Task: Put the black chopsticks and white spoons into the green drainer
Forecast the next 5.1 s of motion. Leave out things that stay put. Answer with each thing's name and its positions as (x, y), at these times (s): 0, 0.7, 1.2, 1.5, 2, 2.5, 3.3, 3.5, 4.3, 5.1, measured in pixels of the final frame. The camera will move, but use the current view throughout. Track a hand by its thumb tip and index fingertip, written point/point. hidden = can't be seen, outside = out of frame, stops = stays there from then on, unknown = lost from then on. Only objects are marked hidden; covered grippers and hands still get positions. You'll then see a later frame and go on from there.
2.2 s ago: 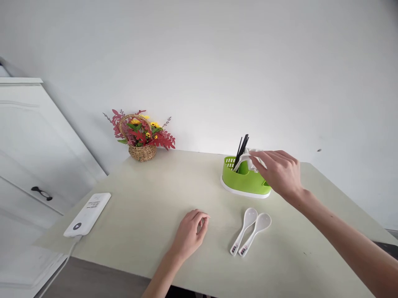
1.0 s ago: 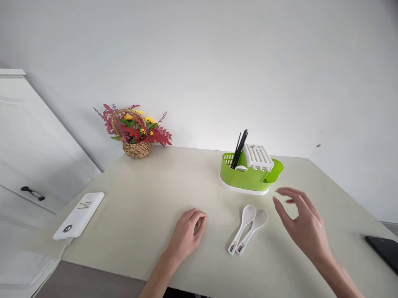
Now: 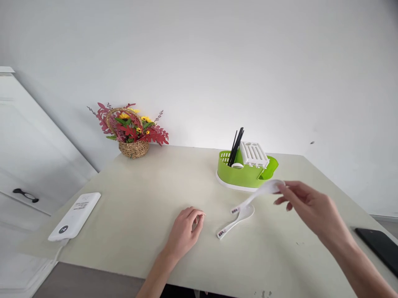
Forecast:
white spoon: (259, 193) (229, 154) (226, 162) stops
white spoon: (238, 220) (238, 220) (238, 220) (238, 220) (238, 221) (239, 194) (224, 150) (218, 152) (254, 150) (254, 150)
right hand: (279, 187)/(276, 188) (238, 152)/(237, 155) (234, 162)/(231, 168) (235, 171)/(228, 164) (254, 210)/(253, 209) (257, 185)/(256, 189) (229, 146)/(230, 150) (225, 151)/(224, 155) (224, 163)/(223, 160) (257, 189)/(263, 173)

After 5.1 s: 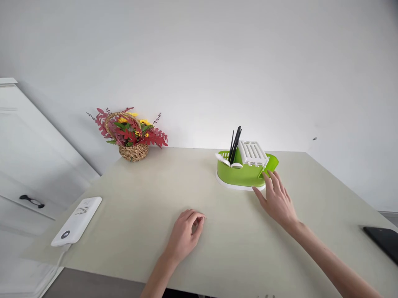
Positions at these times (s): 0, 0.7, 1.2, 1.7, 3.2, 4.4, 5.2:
green drainer: (244, 171) (271, 163) (278, 163) (278, 163) (278, 163) hidden (271, 164)
left hand: (203, 220)/(207, 224) (203, 219)/(207, 223) (203, 217)/(207, 221) (213, 188)/(215, 190) (209, 178)/(211, 182) (208, 198)/(210, 202) (209, 204)/(211, 207)
right hand: (258, 189)/(264, 173) (285, 174)/(290, 164) (269, 189)/(286, 178) (234, 190)/(239, 179) (233, 187)/(237, 179) unknown

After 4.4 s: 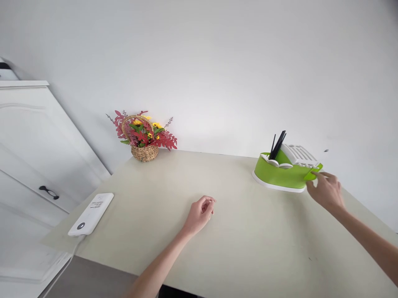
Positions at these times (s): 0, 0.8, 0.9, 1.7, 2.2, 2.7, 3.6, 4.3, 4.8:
green drainer: hidden (279, 172) (276, 171) (239, 178) (229, 182) stops
bunch of black chopsticks: (277, 147) (277, 147) (277, 147) (277, 147) (277, 147) (277, 147) (217, 155) (177, 142) (129, 203)
left hand: (215, 201)/(217, 205) (216, 207)/(217, 210) (216, 208)/(217, 211) (213, 209)/(214, 211) (214, 217)/(214, 219) (217, 183)/(219, 182) (224, 144)/(220, 150) (148, 129)/(153, 125) (144, 163)/(143, 162)

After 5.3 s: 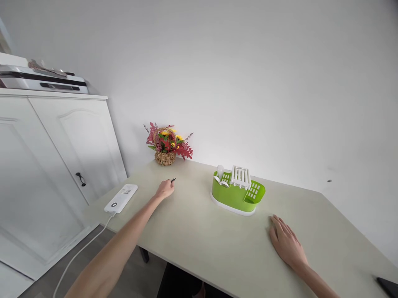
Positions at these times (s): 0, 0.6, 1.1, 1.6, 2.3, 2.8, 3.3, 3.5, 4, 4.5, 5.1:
bunch of black chopsticks: (172, 181) (161, 204) (163, 204) (192, 188) stops
white spoon: (225, 184) (225, 184) (225, 184) (225, 184) (225, 184) hidden hidden hidden hidden hidden (210, 160)
white spoon: (218, 180) (218, 180) (218, 180) hidden hidden hidden hidden hidden hidden hidden (214, 157)
white spoon: (220, 171) (220, 171) (220, 171) (220, 171) (220, 171) (220, 168) (226, 167) hidden hidden hidden (217, 154)
left hand: (176, 184)/(174, 182) (180, 186)/(180, 187) (185, 185)/(185, 183) (228, 189)/(230, 184) (231, 190)/(229, 184) (223, 174)/(225, 164) (228, 170)/(229, 168) (226, 172)/(228, 172) (226, 175)/(230, 173) (228, 172)/(230, 170) (205, 145)/(205, 142)

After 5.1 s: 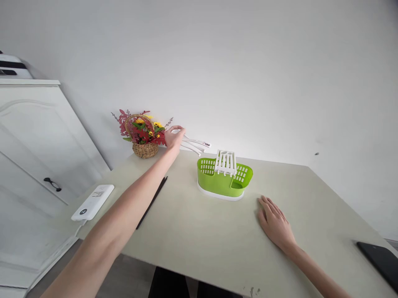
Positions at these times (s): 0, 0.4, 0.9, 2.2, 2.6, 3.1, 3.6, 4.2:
green drainer: (223, 178) (223, 178) (223, 178) (223, 178) (223, 178) (223, 178) (218, 173) (184, 161)
white spoon: (190, 149) (171, 176) (167, 199) (158, 214) (163, 199) stops
white spoon: (193, 146) (176, 176) (172, 200) (162, 213) (166, 200) stops
white spoon: (197, 142) (178, 175) (177, 197) (179, 213) (178, 209) stops
left hand: (183, 132)/(182, 129) (178, 162)/(176, 160) (183, 187)/(185, 185) (183, 194)/(182, 190) (184, 192)/(182, 188) (216, 157)/(216, 152) (229, 168)/(232, 157) (184, 152)/(186, 143)

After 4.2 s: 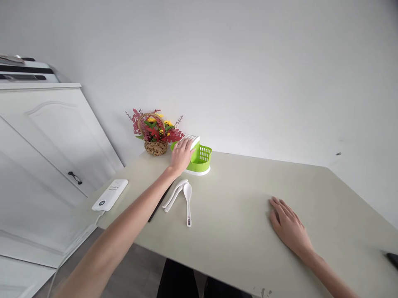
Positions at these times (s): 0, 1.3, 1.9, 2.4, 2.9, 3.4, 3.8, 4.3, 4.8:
green drainer: (193, 158) (183, 159) stops
bunch of black chopsticks: (159, 205) (159, 205) (159, 205) (159, 205) (159, 205) (152, 203) (143, 211) stops
left hand: (194, 149)/(195, 140) (215, 230)/(216, 241) (204, 221)/(205, 231) (207, 225)/(208, 235) (187, 232)/(190, 236) (153, 213)/(150, 205) (165, 210)/(162, 199) (180, 215)/(176, 196) (179, 214)/(176, 198)
right hand: (272, 212)/(270, 201) (265, 237)/(266, 217) stops

